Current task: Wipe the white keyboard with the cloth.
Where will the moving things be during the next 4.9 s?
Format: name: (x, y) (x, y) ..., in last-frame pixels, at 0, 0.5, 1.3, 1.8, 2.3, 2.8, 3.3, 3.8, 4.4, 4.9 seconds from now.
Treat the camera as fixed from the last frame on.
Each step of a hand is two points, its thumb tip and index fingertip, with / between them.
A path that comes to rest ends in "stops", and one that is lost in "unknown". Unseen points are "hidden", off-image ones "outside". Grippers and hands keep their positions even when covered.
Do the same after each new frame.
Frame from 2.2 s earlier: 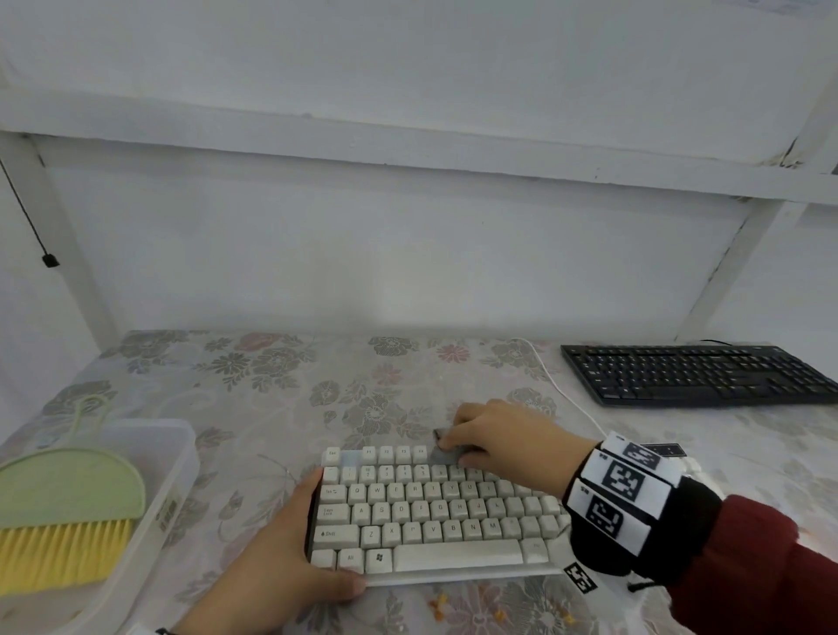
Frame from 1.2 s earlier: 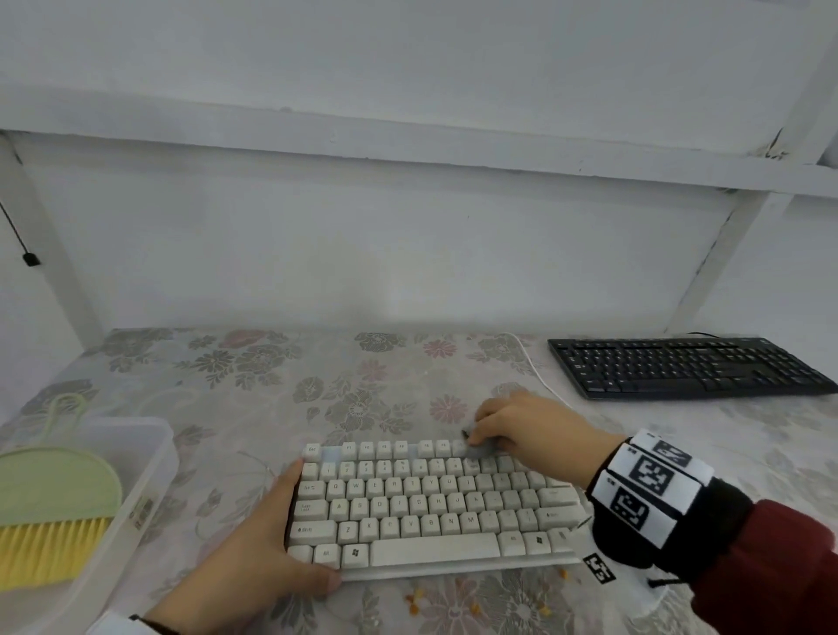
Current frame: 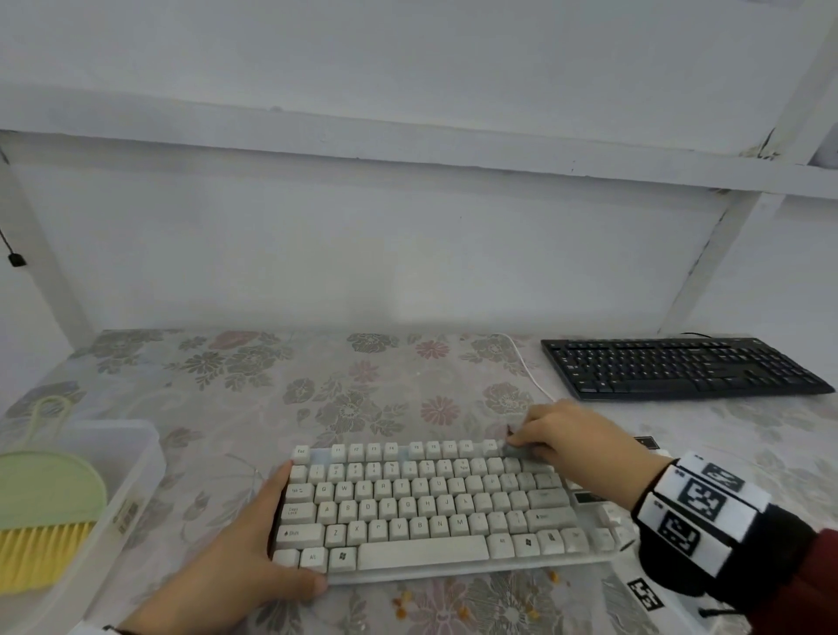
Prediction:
small grey cloth: (516, 446) (494, 451) (569, 439) (585, 437) (627, 446) (610, 443) (544, 416) (329, 471) (285, 477) (353, 451)
left hand: (326, 588)/(323, 464) (325, 596)/(320, 455) (329, 590)/(326, 466) (327, 588)/(322, 468) (326, 602)/(324, 455) (326, 602)/(321, 454) (331, 598)/(324, 455) (326, 586)/(324, 466) (334, 586)/(303, 448) (326, 594)/(308, 457)
right hand: (516, 443)/(504, 444) (494, 451)/(480, 447) (577, 431)/(566, 442) (591, 436)/(576, 439) (626, 437)/(615, 442) (615, 439)/(604, 446) (522, 418)/(520, 403) (352, 480)/(334, 448) (307, 471)/(295, 475) (341, 449)/(361, 451)

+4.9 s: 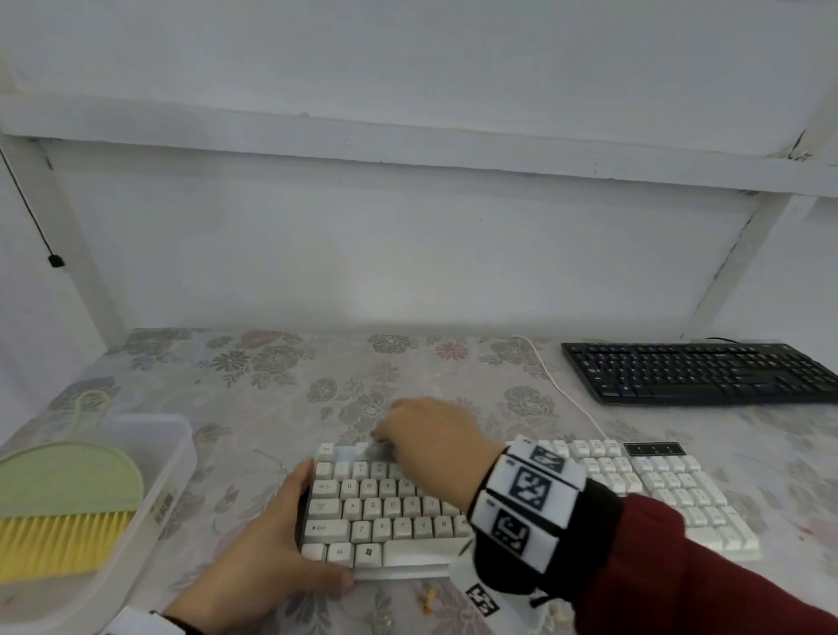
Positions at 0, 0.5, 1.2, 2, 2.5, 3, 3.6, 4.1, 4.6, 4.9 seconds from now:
small grey cloth: (378, 449) (401, 465) (495, 468) (443, 464) (568, 461) (520, 463) (615, 460) (629, 464) (683, 463) (638, 464)
left hand: (354, 588)/(334, 454) (347, 589)/(346, 467) (350, 589)/(349, 471) (355, 592)/(347, 462) (356, 595)/(344, 459) (360, 593)/(347, 460) (356, 582)/(349, 467) (355, 582)/(348, 467) (363, 598)/(344, 456) (364, 599)/(346, 457)
right hand: (367, 447)/(386, 450) (411, 472)/(398, 468) (495, 468)/(486, 467) (444, 461)/(437, 467) (554, 449)/(561, 460) (514, 461)/(511, 463) (607, 451)/(599, 454) (620, 456)/(609, 456) (674, 452)/(663, 456) (638, 460)/(623, 457)

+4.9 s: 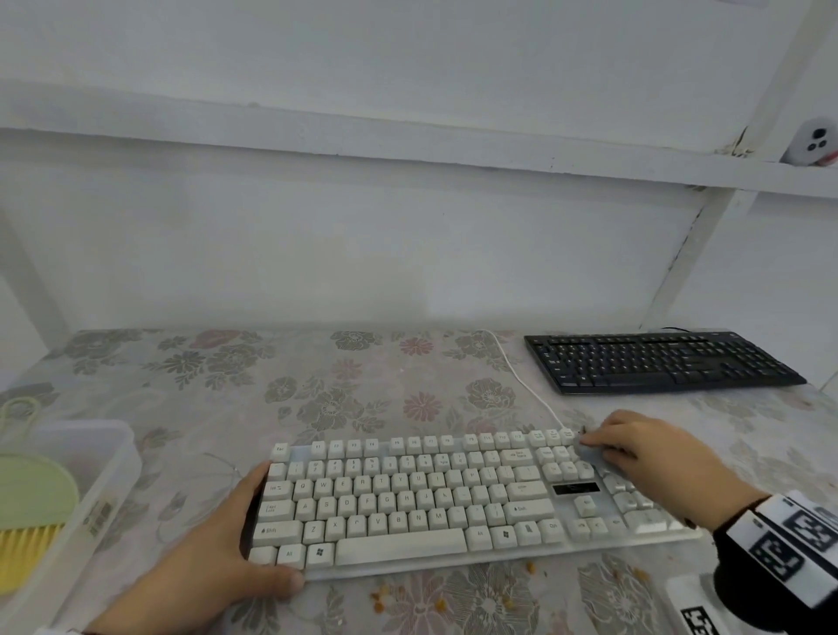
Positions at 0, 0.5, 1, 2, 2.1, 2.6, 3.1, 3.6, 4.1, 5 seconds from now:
small grey cloth: (591, 452) (521, 440) (271, 492) (331, 485) (349, 481) (326, 497) (465, 473) (497, 479) (417, 487) (593, 469)
right hand: (590, 447)/(576, 445) (498, 435)/(498, 436) (289, 480)/(293, 483) (358, 483)/(351, 485) (368, 468)/(366, 477) (318, 489)/(336, 485) (443, 460)/(466, 473) (488, 470)/(481, 470) (409, 474)/(413, 479) (590, 461)/(579, 463)

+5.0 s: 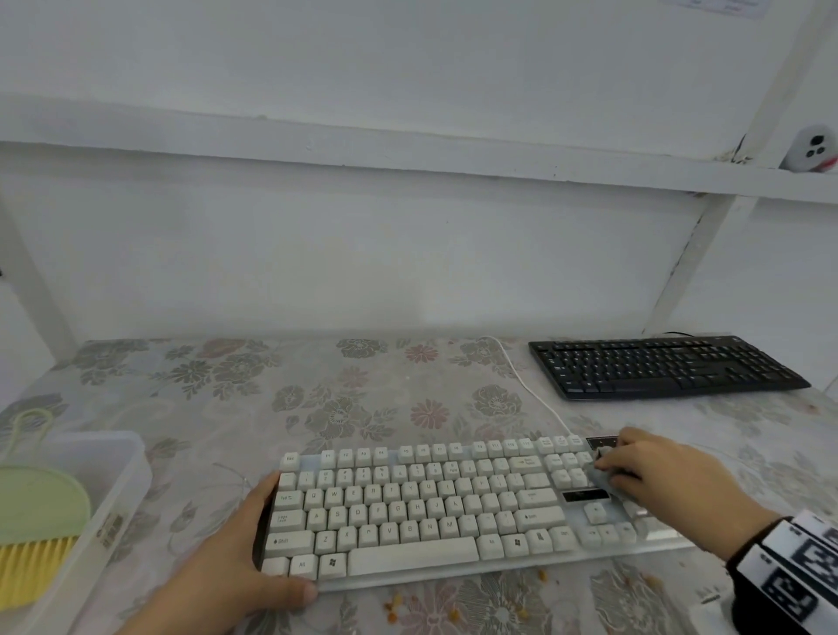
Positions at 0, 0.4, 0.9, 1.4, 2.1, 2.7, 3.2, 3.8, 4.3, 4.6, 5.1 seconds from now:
small grey cloth: (602, 475) (553, 480) (553, 481) (617, 473) (600, 473) (685, 465) (685, 463) (271, 527) (387, 515) (307, 514) (368, 517)
left hand: (316, 621)/(304, 470) (321, 614)/(306, 469) (313, 613)/(310, 469) (313, 614)/(311, 471) (314, 616)/(315, 472) (318, 630)/(313, 471) (318, 628)/(310, 474) (324, 627)/(308, 495) (316, 606)/(308, 469) stops
right hand: (599, 467)/(589, 470) (550, 474)/(532, 467) (552, 472)/(541, 472) (610, 468)/(599, 468) (600, 467)/(584, 465) (667, 452)/(673, 467) (667, 445)/(669, 457) (287, 498)/(279, 502) (387, 497)/(389, 498) (302, 495)/(308, 496) (376, 493)/(381, 501)

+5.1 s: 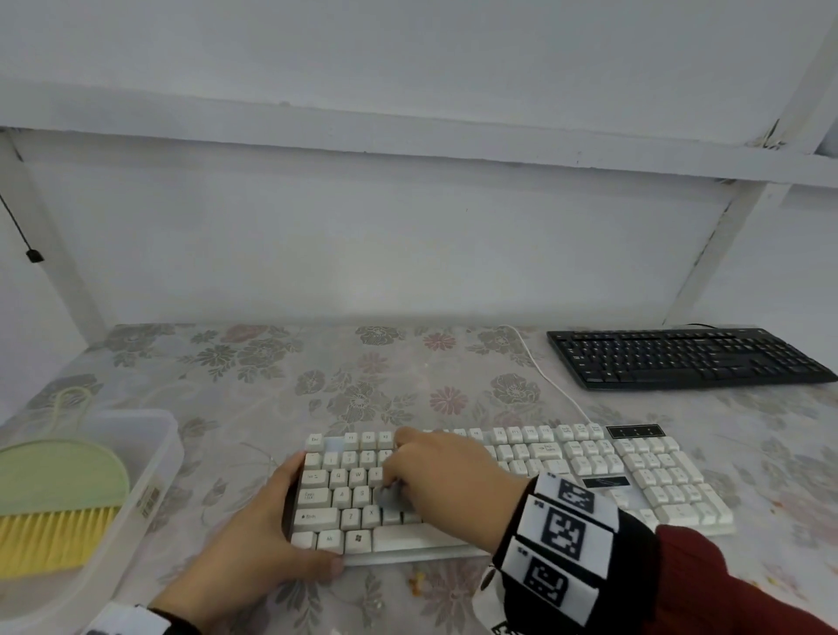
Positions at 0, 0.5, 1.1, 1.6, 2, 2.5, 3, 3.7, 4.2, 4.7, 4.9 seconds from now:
small grey cloth: (392, 496) (327, 507) (448, 496) (521, 490) (459, 495) (550, 475) (569, 488) (638, 488) (598, 490) (613, 488) (633, 481)
left hand: (344, 577)/(335, 454) (343, 586)/(330, 453) (345, 578)/(333, 454) (345, 580)/(336, 454) (343, 573)/(337, 454) (344, 570)/(334, 455) (345, 577)/(333, 452) (343, 584)/(334, 450) (347, 598)/(336, 446) (347, 590)/(336, 454) (344, 583)/(334, 449)
right hand: (400, 474)/(403, 482) (323, 492)/(335, 489) (457, 474)/(437, 478) (521, 475)/(525, 491) (466, 474)/(444, 479) (538, 455)/(526, 462) (561, 466)/(554, 477) (642, 472)/(647, 495) (598, 466)/(582, 475) (620, 467)/(607, 484) (623, 461)/(621, 479)

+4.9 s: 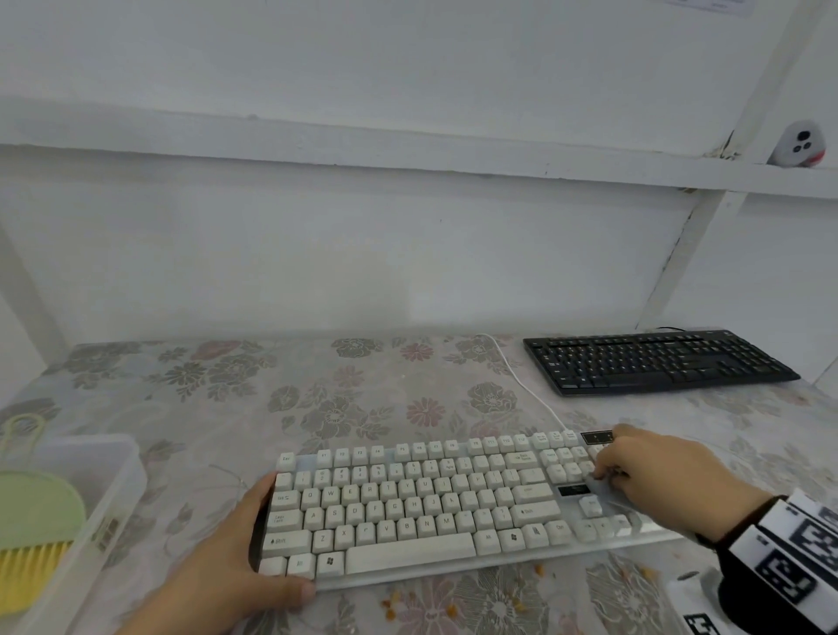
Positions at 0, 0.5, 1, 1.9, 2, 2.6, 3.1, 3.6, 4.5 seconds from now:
small grey cloth: (606, 487) (570, 499) (642, 467) (621, 495) (642, 489) (697, 482) (325, 529) (354, 533) (386, 533)
left hand: (313, 610)/(305, 468) (318, 595)/(307, 475) (318, 625)/(308, 469) outside/(315, 470) (318, 622)/(313, 467) (313, 619)/(315, 473) (309, 616)/(311, 478) (313, 610)/(308, 473) (316, 591)/(302, 478)
right hand: (595, 468)/(595, 485) (567, 480)/(549, 483) (623, 452)/(630, 465) (620, 482)/(601, 482) (640, 476)/(626, 483) (686, 462)/(683, 474) (306, 519)/(314, 510) (359, 517)/(345, 517) (386, 507)/(379, 516)

